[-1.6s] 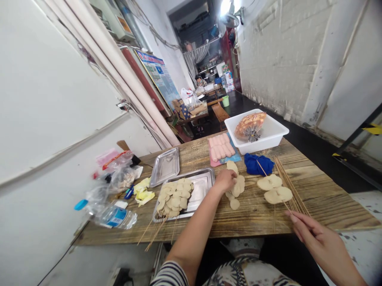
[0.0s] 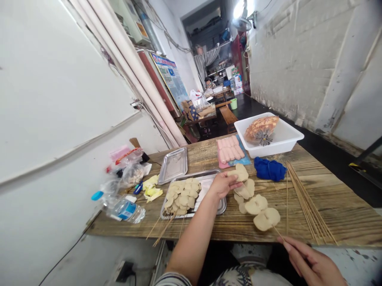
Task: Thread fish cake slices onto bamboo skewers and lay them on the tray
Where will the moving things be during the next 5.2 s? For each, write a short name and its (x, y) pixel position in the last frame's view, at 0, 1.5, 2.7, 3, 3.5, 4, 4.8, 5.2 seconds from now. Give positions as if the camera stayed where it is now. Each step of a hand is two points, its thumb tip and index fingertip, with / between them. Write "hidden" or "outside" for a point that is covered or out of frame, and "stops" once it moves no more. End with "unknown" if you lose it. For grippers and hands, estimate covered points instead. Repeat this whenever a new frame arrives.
bamboo skewer with fish cake slices: (262, 212) (260, 212) (261, 208) (261, 208) (260, 207) (261, 206) (261, 204) (261, 202)
oval fish cake slice: (241, 173) (239, 174) (246, 183) (246, 183) (246, 182) (247, 180) (249, 183) (250, 182)
left hand: (239, 176)/(239, 174) (235, 174)/(235, 174) (241, 177)/(242, 178) (242, 177)/(243, 177) (241, 176)/(241, 176) (244, 178)/(245, 178) (246, 178)/(246, 179) (248, 181)/(249, 178)
right hand: (285, 249)/(276, 240) (281, 247)/(272, 238) (280, 244)/(273, 233) (281, 244)/(273, 232) (281, 244)/(271, 233) (280, 243)/(272, 231) (280, 239)/(272, 228) (280, 237)/(272, 226)

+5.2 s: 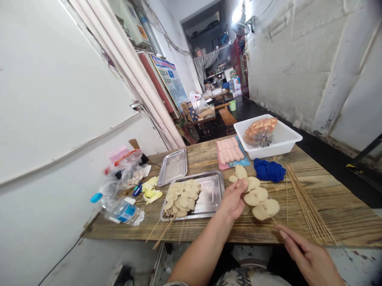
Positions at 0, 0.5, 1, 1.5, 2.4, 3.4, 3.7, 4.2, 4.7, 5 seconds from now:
bamboo skewer with fish cake slices: (261, 203) (262, 203) (262, 205) (259, 207) (259, 205) (285, 195) (287, 196) (286, 197) (270, 207) (274, 205)
oval fish cake slice: (251, 184) (252, 185) (249, 187) (248, 189) (249, 189) (274, 181) (276, 182) (275, 184) (260, 194) (263, 192)
oval fish cake slice: hidden hidden hidden hidden (240, 173) (240, 173) (240, 173) (240, 173) (241, 179) (245, 185)
left hand: (249, 182)/(249, 180) (252, 188)/(253, 184) (247, 192)/(249, 182) (245, 184)/(252, 185) (245, 183)/(249, 181) (242, 189)/(240, 189) (239, 186)/(240, 186) (241, 184)/(241, 181) (240, 181)/(242, 181) (245, 181)/(245, 179)
right hand: (281, 238)/(273, 227) (282, 239)/(274, 228) (283, 241)/(275, 230) (282, 242)/(273, 232) (279, 239)/(272, 229) (308, 231)/(302, 223) (310, 235)/(304, 226) (309, 238)/(303, 228) (295, 247)/(287, 235) (299, 247)/(290, 235)

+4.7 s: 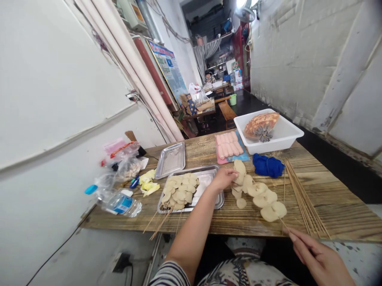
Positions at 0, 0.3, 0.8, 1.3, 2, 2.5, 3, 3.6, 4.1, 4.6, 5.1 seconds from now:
bamboo skewer with fish cake slices: (267, 202) (272, 200) (262, 207) (261, 208) (262, 206) (261, 205) (262, 204) (261, 202) (261, 200) stops
oval fish cake slice: (258, 189) (261, 187) (251, 195) (249, 195) (251, 194) (251, 192) (251, 191) (252, 190) stops
oval fish cake slice: (239, 174) (244, 180) (241, 176) (240, 175) (242, 174) (244, 177) (245, 178) stops
right hand: (290, 241)/(283, 229) (294, 241)/(286, 229) (288, 247)/(279, 237) (284, 245)/(275, 236) (285, 244)/(275, 235) (283, 243)/(274, 232) (283, 242)/(275, 230) (283, 240)/(275, 229) (283, 238)/(275, 227) stops

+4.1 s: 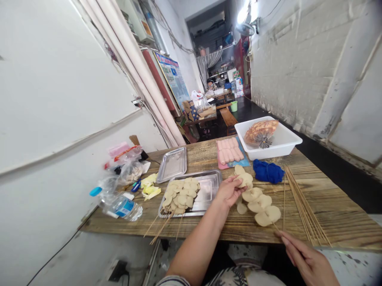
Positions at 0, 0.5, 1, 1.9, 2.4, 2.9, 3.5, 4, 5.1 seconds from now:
bamboo skewer with fish cake slices: (261, 206) (263, 206) (263, 204) (263, 203) (262, 203) (263, 203) (260, 197) (259, 199) (234, 185)
oval fish cake slice: (252, 194) (254, 195) (253, 193) (253, 191) (252, 192) (255, 191) (254, 186) (251, 188) (228, 177)
oval fish cake slice: (245, 180) (247, 181) (248, 181) (248, 181) (249, 181) (251, 180) (249, 177) (247, 179) (223, 170)
left hand: (243, 180)/(241, 176) (243, 181)/(241, 177) (245, 181)/(243, 177) (245, 179)/(244, 178) (249, 181)/(248, 177) (252, 183)/(250, 179) (245, 182)/(245, 180) (244, 183)/(245, 181) (233, 192)/(238, 189)
right hand: (283, 245)/(276, 233) (285, 245)/(277, 232) (285, 244)/(277, 232) (285, 242)/(277, 230) (284, 242)/(276, 231) (285, 243)/(277, 232) (282, 235)/(274, 225) (281, 236)/(274, 225) (250, 216)/(249, 211)

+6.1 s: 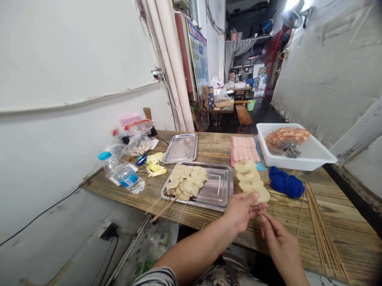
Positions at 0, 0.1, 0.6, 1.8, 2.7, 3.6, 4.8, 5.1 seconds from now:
bamboo skewer with fish cake slices: (252, 185) (251, 185) (243, 195) (241, 196) (238, 189) (196, 185) (201, 187) (201, 187)
oval fish cake slice: (248, 176) (248, 176) (238, 182) (237, 184) (234, 178) (200, 177) stops
oval fish cake slice: (245, 167) (244, 167) (234, 173) (232, 174) (231, 170) (202, 171) stops
left hand: (258, 193)/(260, 196) (256, 191)/(259, 195) (243, 182)/(249, 183) (235, 178)/(238, 179) (216, 193)/(219, 190) (179, 218)/(182, 211) (261, 201)/(257, 193) (267, 196)/(262, 195)
right hand: (262, 219)/(259, 214) (263, 220)/(259, 214) (257, 225)/(251, 219) (256, 228)/(251, 221) (253, 223)/(249, 216) (190, 195)/(188, 201) (300, 218)/(308, 229) (300, 222)/(301, 232)

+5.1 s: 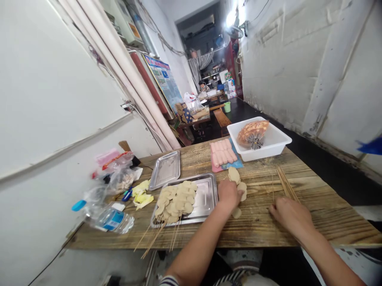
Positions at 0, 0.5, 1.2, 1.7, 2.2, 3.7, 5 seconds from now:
bare bamboo skewer: (273, 199) (264, 193) (264, 193) (267, 197) (267, 199) (256, 215) (252, 209)
left hand: (243, 190)/(240, 190) (236, 179)/(232, 180) (244, 189)/(246, 185) (233, 170)/(237, 169) (233, 171)/(234, 172) (229, 178)/(226, 174) (234, 180)/(231, 175)
right hand: (275, 204)/(279, 214) (272, 202)/(275, 210) (275, 212)/(277, 210) (284, 226)/(281, 218) (283, 228)/(280, 220) (268, 239)/(261, 226) (266, 232)/(257, 222)

